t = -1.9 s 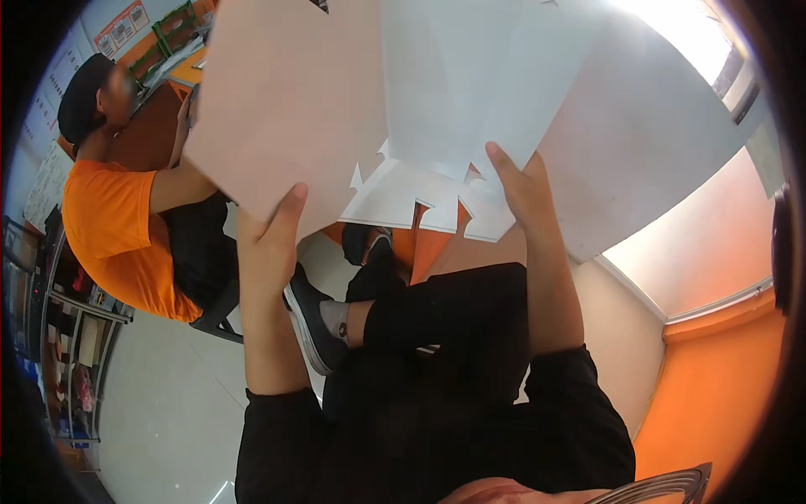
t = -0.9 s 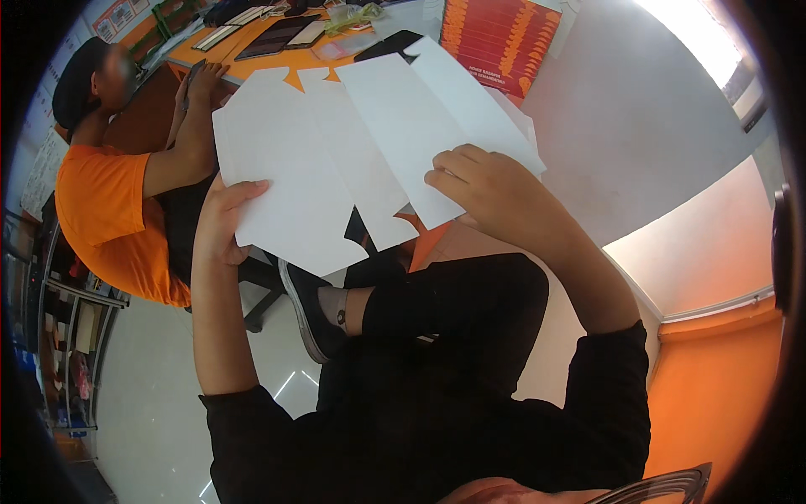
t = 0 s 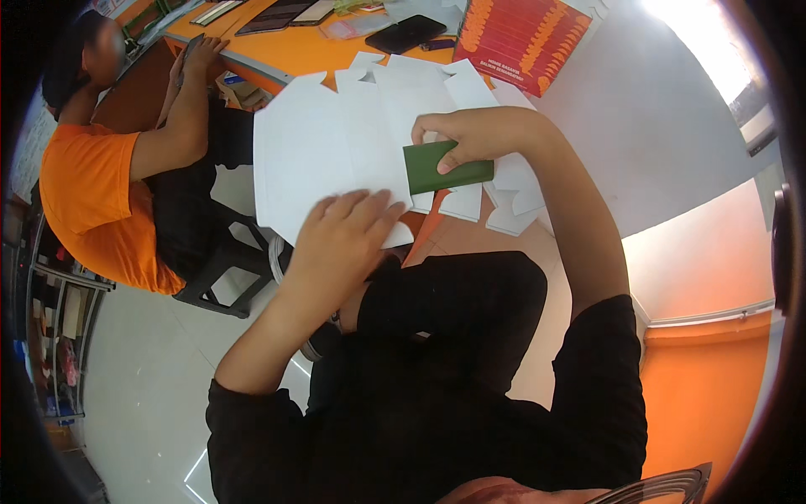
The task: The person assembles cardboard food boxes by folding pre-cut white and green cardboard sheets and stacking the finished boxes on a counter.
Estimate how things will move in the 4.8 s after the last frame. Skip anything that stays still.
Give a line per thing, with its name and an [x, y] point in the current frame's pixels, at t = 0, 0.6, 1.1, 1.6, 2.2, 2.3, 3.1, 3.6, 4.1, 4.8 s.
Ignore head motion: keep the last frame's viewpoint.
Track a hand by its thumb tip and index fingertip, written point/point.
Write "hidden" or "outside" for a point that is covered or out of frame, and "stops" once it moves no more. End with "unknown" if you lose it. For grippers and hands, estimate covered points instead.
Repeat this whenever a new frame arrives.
bunch of flat white and green box blanks: [365, 145] [392, 148] [395, 141] [395, 138] [386, 141] [389, 141] [403, 155] [393, 155] stops
left hand: [383, 253]/[394, 203] [342, 243]/[377, 206] [415, 228]/[437, 185] [417, 225]/[441, 188] [424, 220]/[442, 189] [423, 220]/[441, 188] [371, 246]/[371, 202] [377, 217]/[360, 196] [386, 216]/[373, 200] [440, 248]/[454, 225]
right hand: [443, 177]/[424, 154] [442, 124]/[432, 89] [449, 119]/[469, 82] [451, 118]/[464, 89] [448, 152]/[451, 128] [455, 154]/[456, 134] [465, 276]/[455, 247] [477, 256]/[476, 250] [509, 221]/[507, 217] [498, 232]/[492, 223]

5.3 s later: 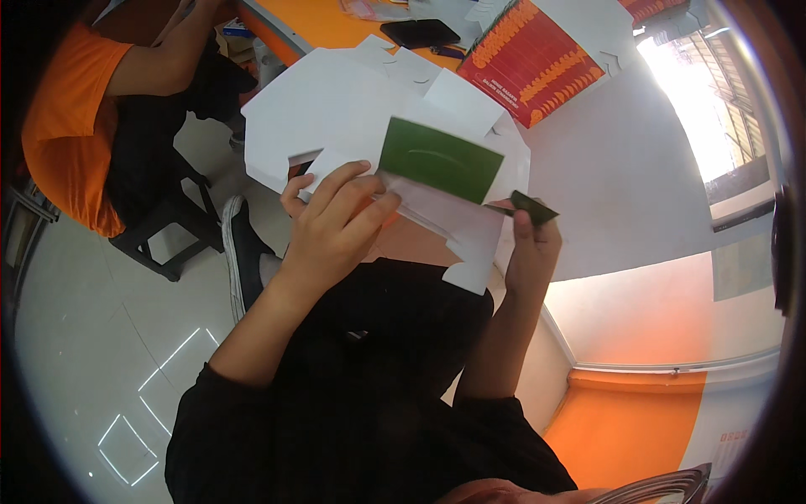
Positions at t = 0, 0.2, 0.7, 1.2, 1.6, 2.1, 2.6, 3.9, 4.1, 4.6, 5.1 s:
foldable white, green and red food box: [397, 126] [433, 122] [384, 185] [401, 178] [350, 151] [279, 113] [345, 89] [433, 188] [443, 194] [403, 177] [300, 275]
left hand: [378, 213]/[389, 205] [379, 222]/[397, 211] [396, 218]/[428, 201] [427, 269]/[467, 240] [373, 262]/[410, 214] [323, 221]/[298, 179] [378, 265]/[353, 212] [370, 323]/[389, 274] [362, 321]/[393, 279] [332, 312]/[359, 245] [353, 402]/[359, 397]
right hand: [510, 207]/[500, 204] [592, 204]/[583, 187] [533, 324]/[548, 330] [570, 324]/[559, 238] [554, 296]/[585, 283] [421, 345]/[437, 335] [418, 305]/[406, 290] [645, 304]/[646, 210] [636, 338]/[612, 218] [589, 354]/[561, 268] [472, 275]/[474, 263]

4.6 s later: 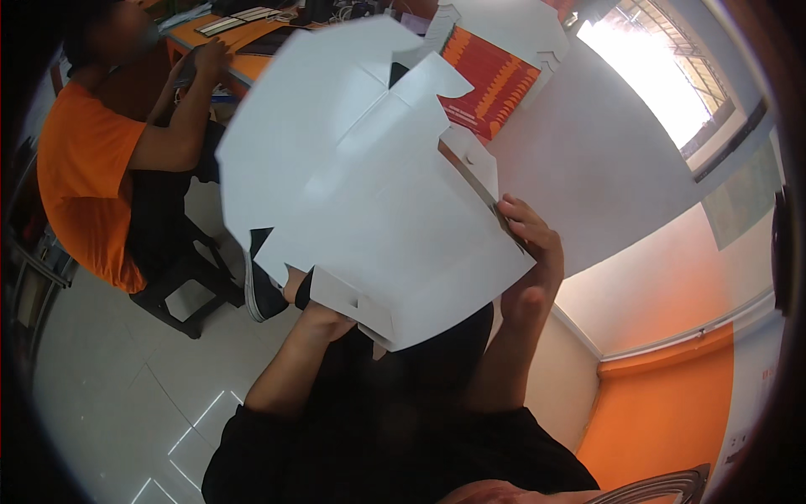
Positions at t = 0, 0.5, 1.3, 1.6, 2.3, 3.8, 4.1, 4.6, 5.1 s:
foldable white, green and red food box: [378, 195] [312, 275] [296, 288] [305, 283] [331, 322] [358, 289] [358, 285] [339, 278] [305, 256]
left hand: [344, 320]/[359, 262] [375, 401]/[381, 401] [305, 305]/[291, 265] [300, 305]/[288, 262] [367, 380]/[370, 367] [337, 341]/[338, 300] [349, 340]/[359, 299] [363, 367]/[360, 310] [291, 370]/[288, 346]
right hand: [549, 290]/[511, 232] [442, 254]/[438, 242] [354, 312]/[355, 301] [336, 306]/[333, 293] [354, 286]/[334, 253] [368, 304]/[380, 281] [372, 297]/[382, 282] [390, 315]/[399, 311] [427, 188]/[401, 167]

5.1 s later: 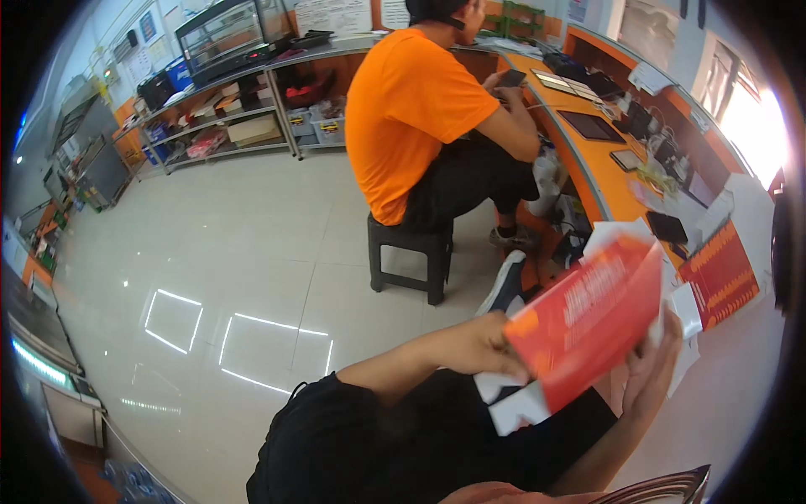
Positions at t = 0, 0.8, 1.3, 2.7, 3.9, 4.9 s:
foldable white, green and red food box: [586, 321] [561, 346] [558, 317] [562, 327] [550, 247] [545, 246]
left hand: [521, 379]/[531, 364] [555, 352]/[568, 331] [551, 348]/[567, 310] [498, 390]/[536, 364] [486, 235]/[507, 228] [478, 232]/[504, 227]
right hand: [670, 336]/[659, 311] [581, 367]/[615, 319] [557, 368]/[580, 338] [560, 368]/[586, 352] [629, 398]/[650, 374] [651, 414]/[652, 398]

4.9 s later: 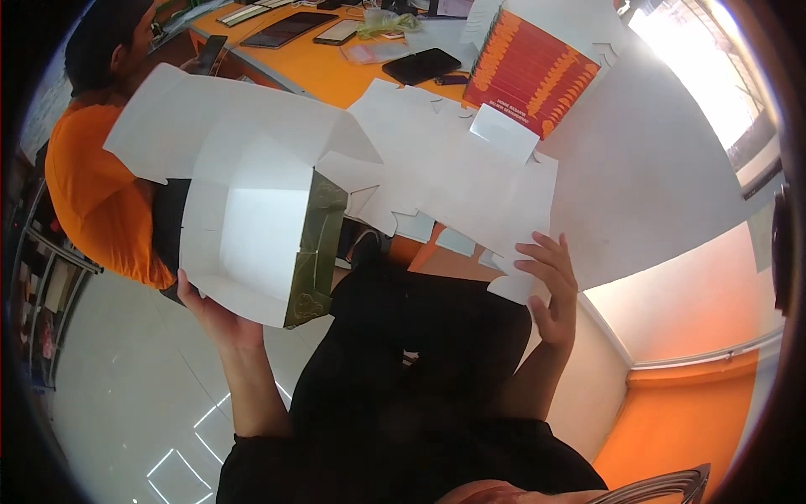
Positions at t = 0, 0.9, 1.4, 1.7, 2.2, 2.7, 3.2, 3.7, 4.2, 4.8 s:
foldable white, green and red food box: [258, 214] [597, 5] outside outside outside [572, 22] [557, 15] [553, 15] [556, 14] outside
stack of nested red and green food boxes: [531, 73] [531, 73] [531, 73] [530, 71] [514, 70] [526, 75] [526, 75] [526, 75] [534, 78] [543, 11]
left hand: [180, 277]/[205, 239] outside outside outside outside [518, 18]/[523, 12] [514, 28]/[489, 2] [509, 26]/[489, 3] outside outside
right hand: [535, 284]/[519, 272] [623, 59]/[650, 55] [587, 28]/[600, 26] [607, 24]/[594, 25] [585, 37]/[578, 58] [619, 53]/[628, 43] [593, 51]/[596, 43] [587, 57]/[593, 55] [598, 44]/[610, 40] [652, 27]/[626, 14]

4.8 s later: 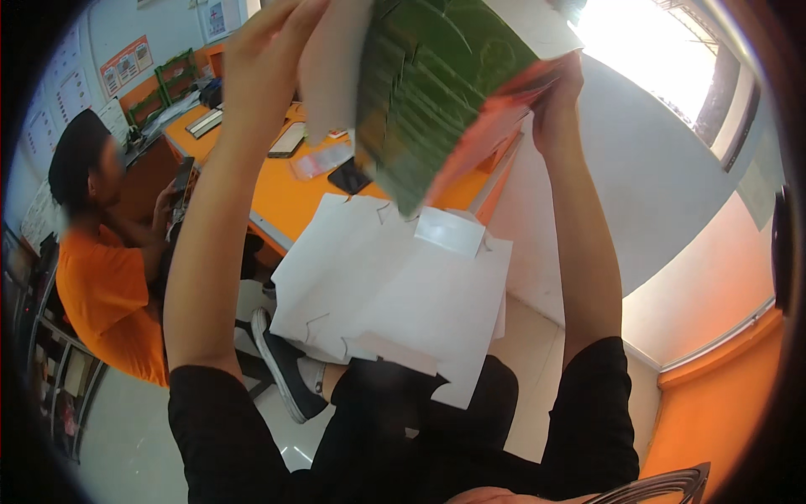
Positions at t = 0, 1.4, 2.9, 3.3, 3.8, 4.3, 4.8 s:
foldable white, green and red food box: [447, 31] [297, 190] [407, 142] [399, 146] [362, 162] [362, 178] [375, 166]
stack of nested red and green food boxes: [441, 101] [361, 263] [381, 254] [371, 267] [342, 263] [342, 266] [352, 256]
left hand: [317, 7]/[322, 6] [243, 223]/[259, 185] [405, 161]/[383, 141] [426, 192]/[407, 179] [286, 118]/[285, 132] [286, 124]/[277, 135] [332, 108]/[315, 107]
right hand: [571, 55]/[545, 46] [318, 221]/[326, 202] [486, 189]/[496, 148] [450, 195]/[444, 163] [370, 195]/[382, 201] [388, 207]/[411, 235] [392, 204]/[418, 231]

